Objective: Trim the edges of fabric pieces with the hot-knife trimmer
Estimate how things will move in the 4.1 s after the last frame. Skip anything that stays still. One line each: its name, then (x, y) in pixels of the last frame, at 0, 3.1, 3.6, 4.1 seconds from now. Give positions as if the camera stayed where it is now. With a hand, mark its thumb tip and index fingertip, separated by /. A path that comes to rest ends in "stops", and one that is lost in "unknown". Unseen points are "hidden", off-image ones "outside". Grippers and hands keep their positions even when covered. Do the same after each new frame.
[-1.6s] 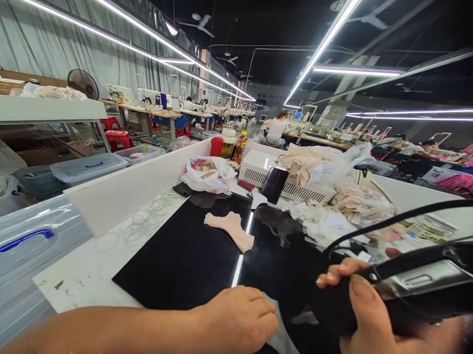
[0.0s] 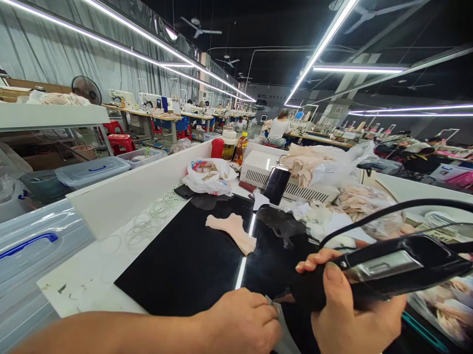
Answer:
black hot-knife trimmer: (373, 273) (376, 316) (330, 298) hidden
left hand: (273, 330)/(269, 332) (236, 330)/(241, 300) (235, 331)/(233, 322) (234, 332)/(230, 326)
right hand: (323, 259)/(362, 245) (322, 294)/(351, 269) (289, 277)/(319, 260) unknown

